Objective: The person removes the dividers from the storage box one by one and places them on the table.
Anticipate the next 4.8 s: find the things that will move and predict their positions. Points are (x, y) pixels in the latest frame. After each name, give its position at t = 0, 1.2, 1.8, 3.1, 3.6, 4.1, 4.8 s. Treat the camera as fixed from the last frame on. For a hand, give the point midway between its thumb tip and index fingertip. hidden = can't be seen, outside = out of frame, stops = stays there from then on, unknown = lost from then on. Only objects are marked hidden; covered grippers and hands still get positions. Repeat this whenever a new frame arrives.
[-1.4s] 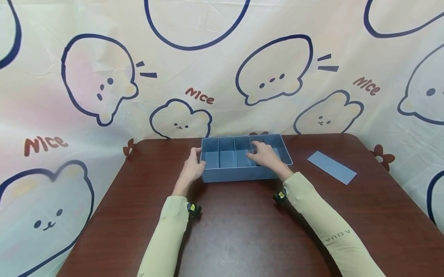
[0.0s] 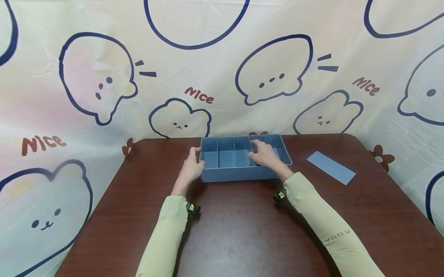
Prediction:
blue plastic divider: (252, 150) (252, 149) (251, 147) (253, 145) (255, 144) (258, 141) (259, 142)
right hand: (246, 147) (247, 142) (247, 139) (248, 135) (251, 133) (257, 130) (261, 132)

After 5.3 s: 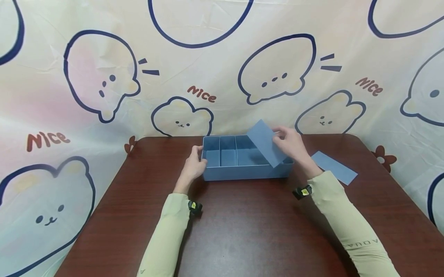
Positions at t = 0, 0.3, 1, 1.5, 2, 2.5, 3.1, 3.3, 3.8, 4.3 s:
blue plastic divider: (267, 143) (270, 145) (279, 148) (289, 151) (296, 155) (303, 160) (312, 169) (315, 172) (322, 178) (326, 184)
right hand: (269, 133) (270, 134) (279, 136) (290, 140) (295, 144) (302, 149) (308, 157) (311, 160) (317, 166) (320, 172)

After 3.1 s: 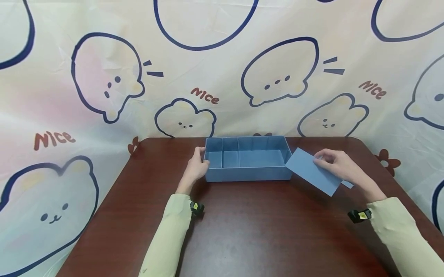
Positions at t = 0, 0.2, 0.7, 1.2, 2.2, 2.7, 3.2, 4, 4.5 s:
blue plastic divider: (314, 172) (318, 174) (325, 180) (329, 186) (330, 192) (328, 193) (328, 192) (329, 196) (327, 193)
right hand: (311, 160) (313, 163) (319, 169) (323, 175) (324, 182) (324, 184) (322, 184) (320, 187) (314, 174)

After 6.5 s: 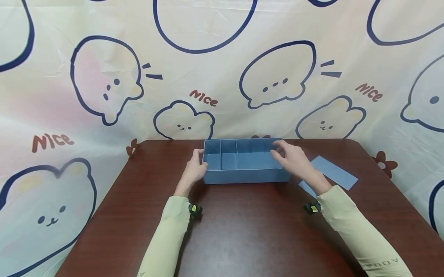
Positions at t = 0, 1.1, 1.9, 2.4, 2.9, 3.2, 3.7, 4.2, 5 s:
right hand: (268, 148) (249, 149) (240, 150) (235, 149) (232, 148) (232, 148) (231, 150) stops

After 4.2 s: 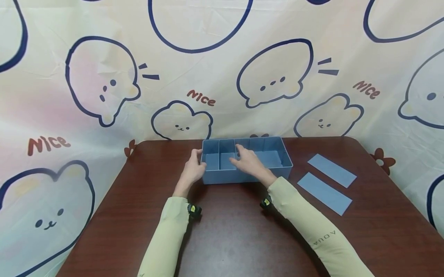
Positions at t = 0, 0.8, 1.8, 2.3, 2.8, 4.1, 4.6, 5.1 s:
right hand: (229, 151) (229, 153) (231, 149) (231, 148) (230, 147) (232, 140) (237, 137) (240, 140)

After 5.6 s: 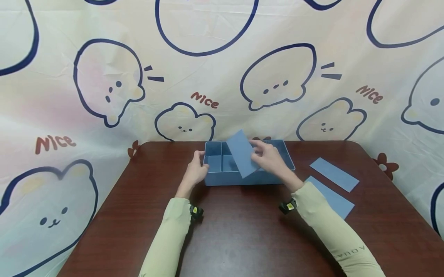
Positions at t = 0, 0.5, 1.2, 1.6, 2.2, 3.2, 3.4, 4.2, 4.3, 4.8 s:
blue plastic divider: (243, 154) (246, 159) (255, 166) (261, 170) (269, 177) (282, 198) (285, 200) (298, 211) (298, 212) (300, 217)
right hand: (246, 147) (250, 152) (258, 160) (264, 165) (271, 172) (284, 194) (286, 195) (298, 203) (299, 204) (299, 211)

